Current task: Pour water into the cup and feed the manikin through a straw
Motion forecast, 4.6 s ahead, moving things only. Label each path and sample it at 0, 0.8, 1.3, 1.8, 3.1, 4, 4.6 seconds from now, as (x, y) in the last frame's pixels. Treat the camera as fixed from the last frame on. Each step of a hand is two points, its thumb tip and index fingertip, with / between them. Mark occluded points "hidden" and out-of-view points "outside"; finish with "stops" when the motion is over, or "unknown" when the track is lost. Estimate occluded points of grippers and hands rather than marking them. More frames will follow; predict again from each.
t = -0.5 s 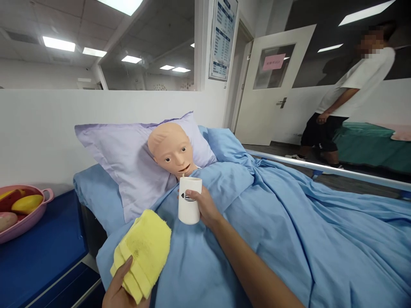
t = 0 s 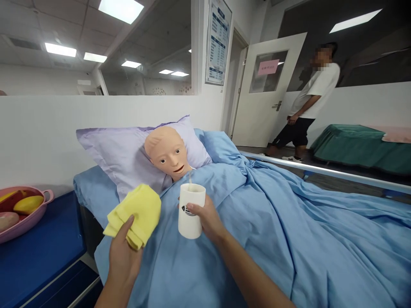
white cup with straw: (191, 211) (207, 259) (208, 258) (207, 257) (206, 257) (157, 248) (178, 223)
folded yellow cloth: (136, 215) (179, 170) (184, 167) (183, 168) (173, 194) (134, 241) (150, 235)
left hand: (134, 215)/(129, 206) (182, 182)/(192, 172) (190, 176)/(198, 167) (186, 174)/(194, 163) (167, 195)/(167, 186) (146, 238)/(151, 230) (153, 230)/(154, 221)
right hand: (186, 205)/(184, 197) (208, 248)/(197, 235) (209, 247)/(197, 233) (209, 248)/(197, 234) (206, 247)/(195, 233) (147, 268)/(160, 219) (165, 228)/(176, 207)

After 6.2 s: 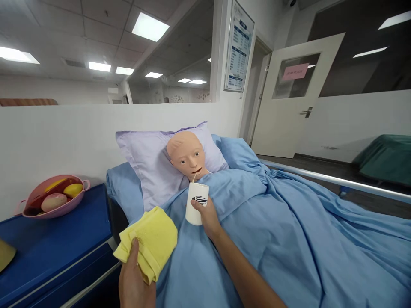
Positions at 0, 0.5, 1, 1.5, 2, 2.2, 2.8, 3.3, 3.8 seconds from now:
white cup with straw: (196, 204) (195, 203) (218, 260) (213, 258) (212, 255) (211, 255) (210, 252) (165, 255) (82, 222)
folded yellow cloth: (148, 242) (151, 228) (199, 167) (194, 181) (194, 169) (191, 181) (193, 173) (91, 218) (32, 248)
left hand: (139, 239)/(138, 231) (145, 224)/(143, 216) (205, 175)/(213, 170) (195, 186)/(204, 182) (203, 175)/(210, 173) (199, 187)/(206, 184) (202, 179)/(208, 176) (82, 208)/(86, 203) (24, 242)/(34, 238)
right hand: (190, 200)/(194, 194) (191, 200)/(196, 196) (216, 263)/(213, 243) (211, 259)/(208, 240) (211, 255)/(206, 242) (210, 255)/(205, 242) (208, 254)/(207, 238) (149, 259)/(164, 236) (58, 234)/(83, 212)

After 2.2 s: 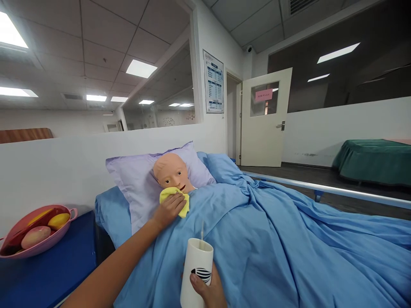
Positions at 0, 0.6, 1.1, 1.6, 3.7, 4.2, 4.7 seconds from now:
white cup with straw: (197, 274) (196, 271) (152, 279) (67, 255) (73, 245) stops
folded yellow cloth: (175, 198) (177, 191) (76, 247) (5, 294) (29, 283) stops
left hand: (182, 203)/(189, 201) (186, 196)/(192, 193) (69, 237)/(73, 232) (1, 286)/(11, 280) unknown
right hand: (192, 270)/(191, 260) (191, 270)/(193, 256) (133, 283)/(151, 259) (41, 270)/(69, 243) unknown

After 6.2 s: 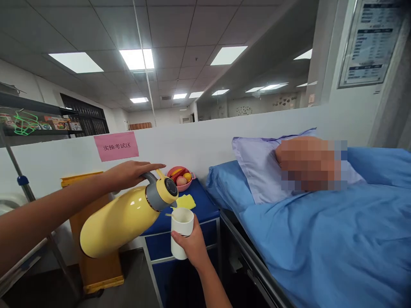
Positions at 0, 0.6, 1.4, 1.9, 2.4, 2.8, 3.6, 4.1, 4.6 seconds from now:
white cup with straw: (182, 234) (185, 243) (182, 249) (181, 252) (179, 255) (180, 253) (178, 254) (179, 256) (186, 246)
yellow thermos jug with grey handle: (127, 217) (137, 207) (128, 209) (117, 213) (114, 214) (118, 214) (118, 215) (124, 214) (136, 200)
left hand: (149, 176)/(163, 166) (150, 167)/(183, 170) (159, 171)/(184, 180) (154, 172)/(182, 181) (157, 176)/(180, 184) (161, 182)/(183, 185) (165, 184)/(184, 189) (168, 184)/(189, 188) (147, 158)/(161, 148)
right hand: (173, 231)/(182, 214) (174, 243)/(183, 218) (170, 251)/(179, 222) (167, 256)/(177, 223) (165, 257)/(175, 224) (166, 255)/(176, 224) (164, 256)/(174, 226) (165, 256)/(174, 229) (178, 247)/(185, 224)

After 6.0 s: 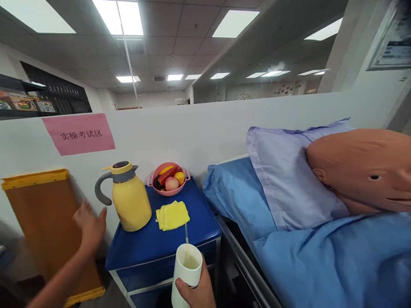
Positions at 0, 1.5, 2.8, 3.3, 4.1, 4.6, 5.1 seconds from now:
white cup with straw: (187, 276) outside outside outside outside outside outside
folded yellow cloth: (173, 215) (340, 263) (377, 246) (382, 249) (387, 249) (400, 238) outside
right hand: (180, 277)/(188, 254) outside outside outside outside outside outside

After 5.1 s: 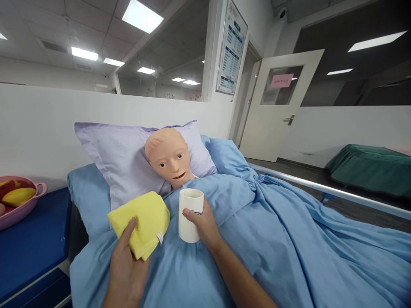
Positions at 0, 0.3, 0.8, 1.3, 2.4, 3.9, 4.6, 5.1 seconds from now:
white cup with straw: (191, 216) (190, 216) (191, 216) (197, 217) (202, 216) stops
folded yellow cloth: (141, 223) (139, 226) (136, 225) (120, 202) (176, 188) (176, 186) (179, 179) (178, 163)
left hand: (138, 220)/(137, 209) (135, 223)/(135, 213) (133, 223)/(132, 212) (124, 201)/(122, 193) (169, 200)/(181, 187) (163, 190)/(170, 178) (181, 191)/(192, 184) (183, 177)/(194, 171)
right hand: (183, 209)/(188, 198) (183, 209)/(187, 198) (183, 209)/(187, 198) (192, 213)/(195, 199) (202, 207)/(203, 198) (200, 208)/(202, 197) (204, 208)/(204, 195) (202, 207)/(201, 198)

